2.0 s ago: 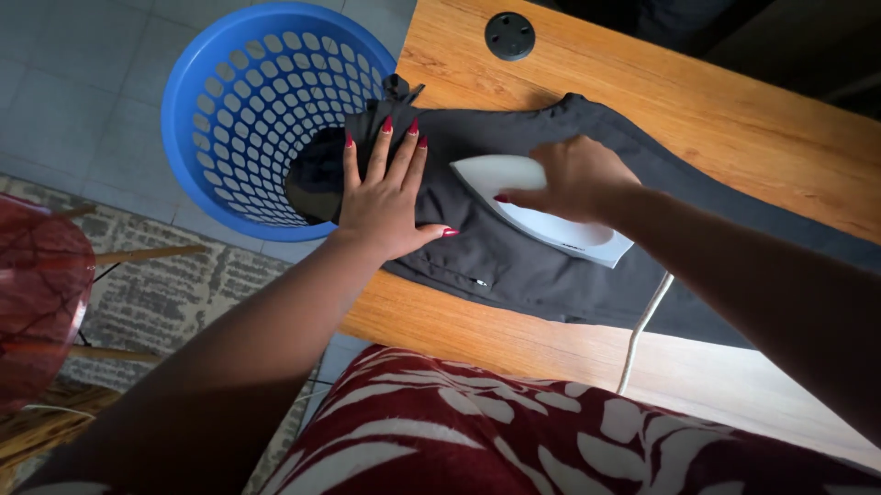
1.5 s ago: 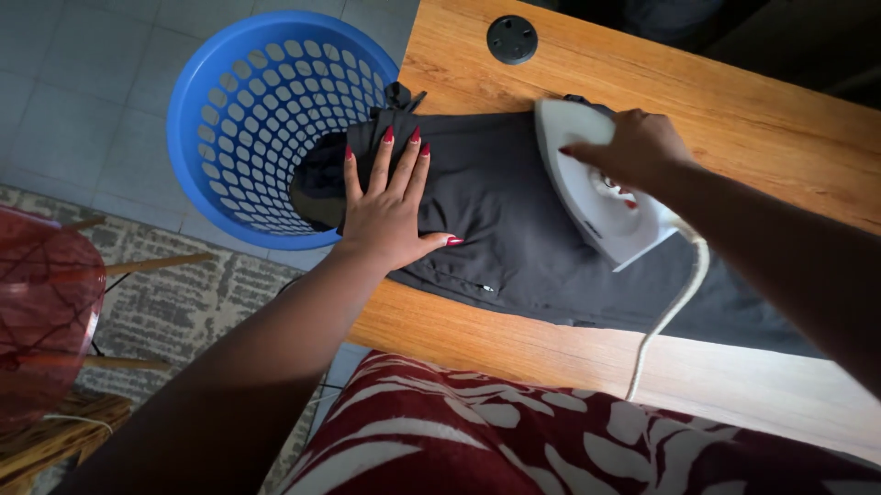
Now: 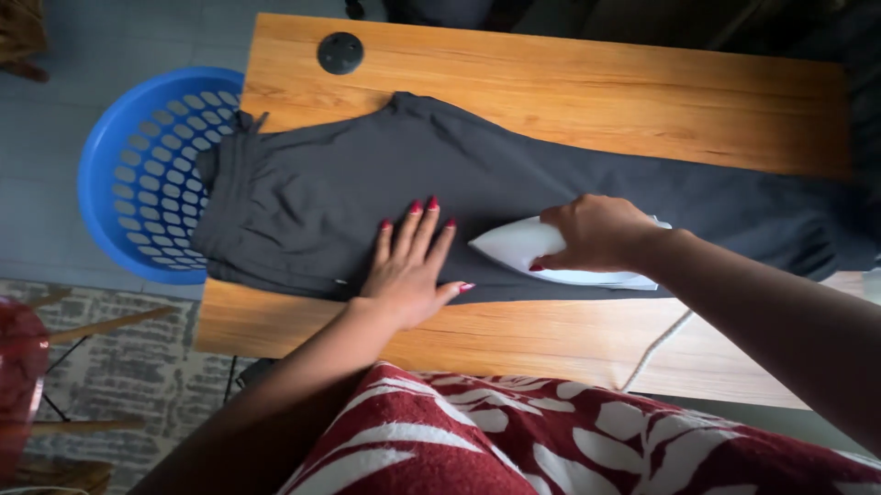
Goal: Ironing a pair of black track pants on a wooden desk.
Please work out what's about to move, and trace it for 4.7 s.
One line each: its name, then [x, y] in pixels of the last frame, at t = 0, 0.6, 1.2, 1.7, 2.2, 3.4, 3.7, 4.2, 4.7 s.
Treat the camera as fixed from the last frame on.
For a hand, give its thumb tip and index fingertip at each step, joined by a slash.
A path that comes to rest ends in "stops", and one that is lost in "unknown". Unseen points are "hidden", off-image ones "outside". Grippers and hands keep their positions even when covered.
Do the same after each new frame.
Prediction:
white electric iron: [571, 252] [671, 226] [668, 214] [726, 211] [767, 225] [733, 261] [762, 267] [676, 269] [595, 261]
left hand: [459, 288]/[448, 221] [448, 279]/[437, 213] [453, 281]/[441, 214] [451, 279]/[439, 210] [450, 279]/[438, 212] [445, 277]/[429, 206] stops
right hand: [531, 267]/[544, 218] [620, 217]/[658, 204] [621, 200]/[656, 188] [680, 203]/[721, 187] [722, 220]/[766, 211] [707, 280]/[714, 233] [733, 278]/[748, 237] [650, 286]/[660, 237] [552, 276]/[571, 238]

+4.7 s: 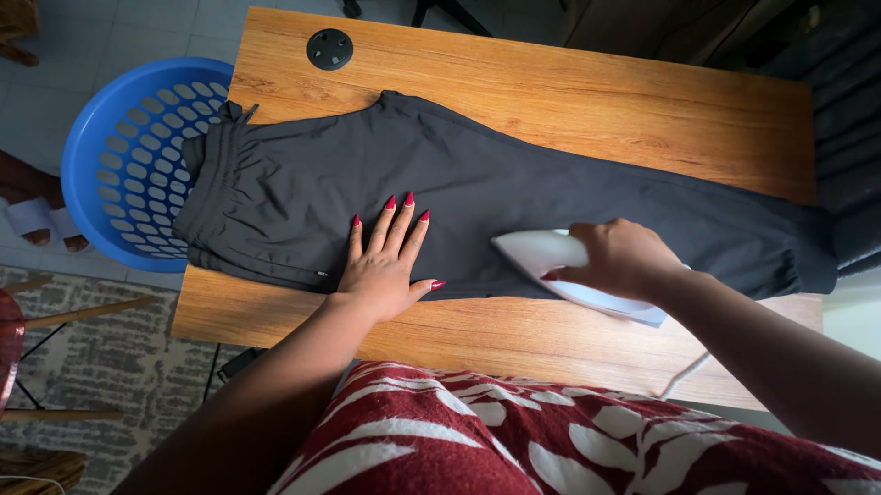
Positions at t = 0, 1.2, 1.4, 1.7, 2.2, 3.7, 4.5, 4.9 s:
white electric iron: [589, 272] [541, 277] [530, 278] [517, 276] [505, 272] [428, 256] [546, 205] [400, 270]
left hand: [436, 286]/[423, 215] [423, 289]/[381, 219] [420, 289]/[381, 220] [406, 290]/[373, 230] [399, 307]/[371, 245] [348, 320]/[312, 252] [344, 323]/[310, 251] [340, 321]/[302, 250]
right hand: [547, 287]/[566, 249] [497, 287]/[523, 254] [490, 301]/[513, 263] [478, 298]/[500, 259] [460, 291]/[480, 246] [378, 245]/[424, 208] [498, 185]/[544, 176] [358, 274]/[394, 235]

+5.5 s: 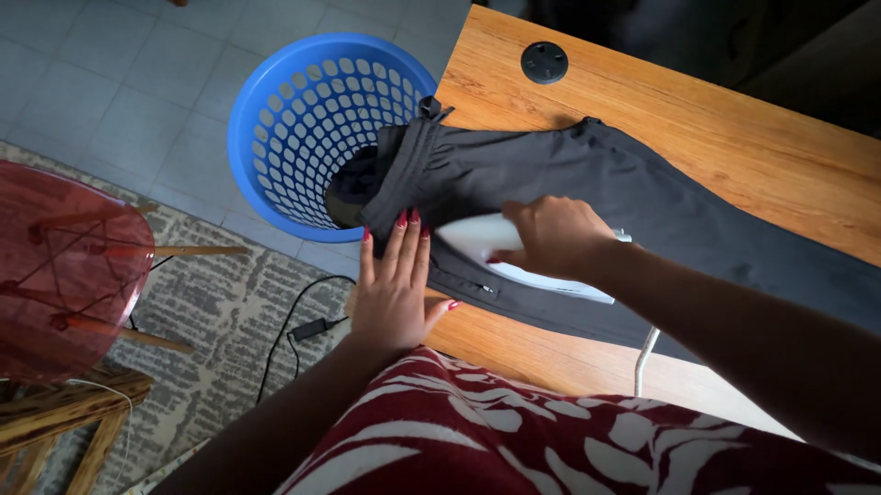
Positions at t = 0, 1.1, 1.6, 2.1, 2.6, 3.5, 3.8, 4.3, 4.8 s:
white electric iron: [530, 253] [578, 213] [577, 251] [658, 312] [702, 316] [758, 326] [743, 304] [803, 314] [857, 350]
left hand: [455, 306]/[424, 233] [446, 301]/[418, 228] [493, 318]/[488, 238] [517, 323]/[513, 245] [543, 338]/[548, 262] [586, 312]/[580, 239] [586, 315]/[579, 234] stops
right hand: [487, 259]/[514, 221] [533, 193]/[576, 165] [537, 234]/[575, 200] [618, 318]/[633, 271] [658, 310]/[680, 270] [718, 310]/[739, 277] [705, 276]/[739, 255] [762, 288]/[802, 269] [826, 350]/[850, 311]

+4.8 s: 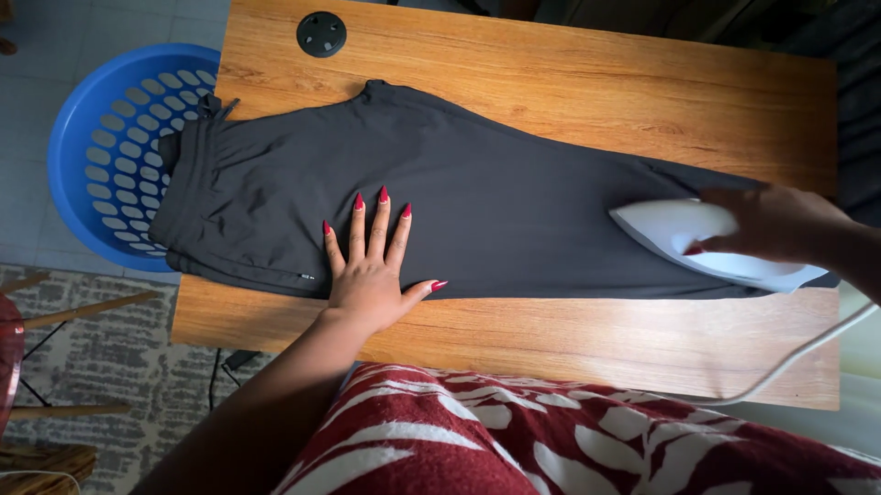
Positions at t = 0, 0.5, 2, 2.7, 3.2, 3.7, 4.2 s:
white electric iron: [716, 242] [719, 249] [573, 256] [640, 242] [730, 236] [725, 246] [619, 246]
left hand: [437, 286]/[405, 211] [437, 285]/[405, 210] [452, 295]/[442, 223] [427, 290]/[411, 220] [429, 288]/[411, 219] [427, 289]/[410, 219] [468, 349]/[466, 272]
right hand: [685, 252]/[707, 205] [709, 276]/[715, 224] [534, 290]/[546, 241] [595, 231]/[633, 196] [690, 248]/[713, 209] [696, 257]/[722, 216] [582, 256]/[602, 206]

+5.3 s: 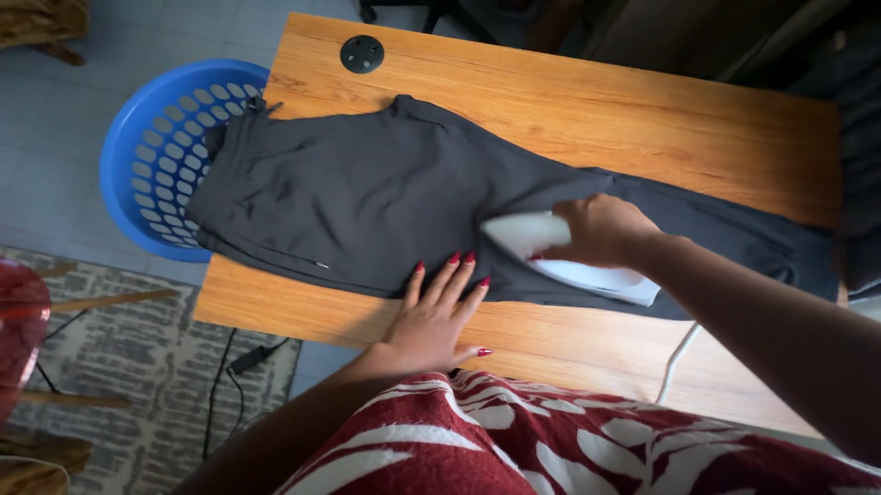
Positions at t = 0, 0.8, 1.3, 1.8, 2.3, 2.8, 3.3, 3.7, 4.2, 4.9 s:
white electric iron: [574, 253] [550, 252] [517, 255] [489, 241] [466, 235] [457, 240] [437, 225] [407, 221] [393, 198] [416, 197]
left hand: [478, 351]/[481, 280] [408, 286]/[378, 203] [409, 288]/[383, 204] [406, 288]/[379, 205] [403, 288]/[371, 203] [390, 283]/[345, 203] [369, 270]/[318, 195] [365, 278]/[310, 195] [361, 276]/[291, 201] [354, 270]/[274, 202]
right hand: [531, 257]/[554, 223] [508, 269]/[530, 224] [477, 276]/[496, 229] [445, 243]/[476, 206] [419, 245]/[452, 207] [409, 254]/[440, 217] [385, 222]/[429, 188] [359, 226]/[394, 189] [340, 188]/[389, 169] [369, 193]/[409, 164]

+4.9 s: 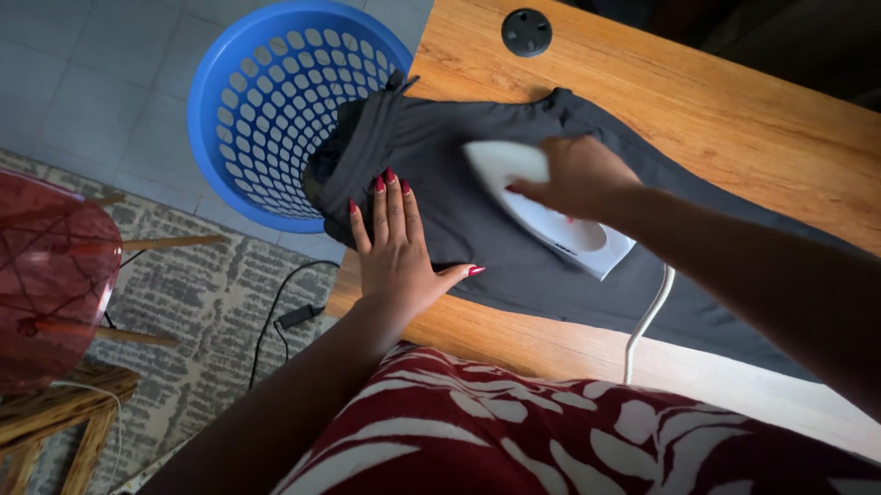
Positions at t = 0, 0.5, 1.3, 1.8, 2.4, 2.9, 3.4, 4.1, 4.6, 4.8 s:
white electric iron: [551, 203] [663, 261] [774, 284] [821, 301] [848, 312] [871, 318] [845, 327] [862, 342] [851, 340] [814, 344]
left hand: [471, 268]/[401, 183] [480, 273]/[435, 190] [559, 290]/[544, 218] [563, 287]/[524, 209] [584, 300]/[591, 200] stops
right hand: [507, 191]/[543, 165] [620, 249]/[645, 218] [733, 269]/[757, 235] [782, 280]/[808, 263] [819, 300]/[834, 271] [839, 313]/[864, 287] [815, 339]/[824, 291] [834, 348]/[848, 309] [814, 343]/[824, 305] [781, 360]/[777, 307]

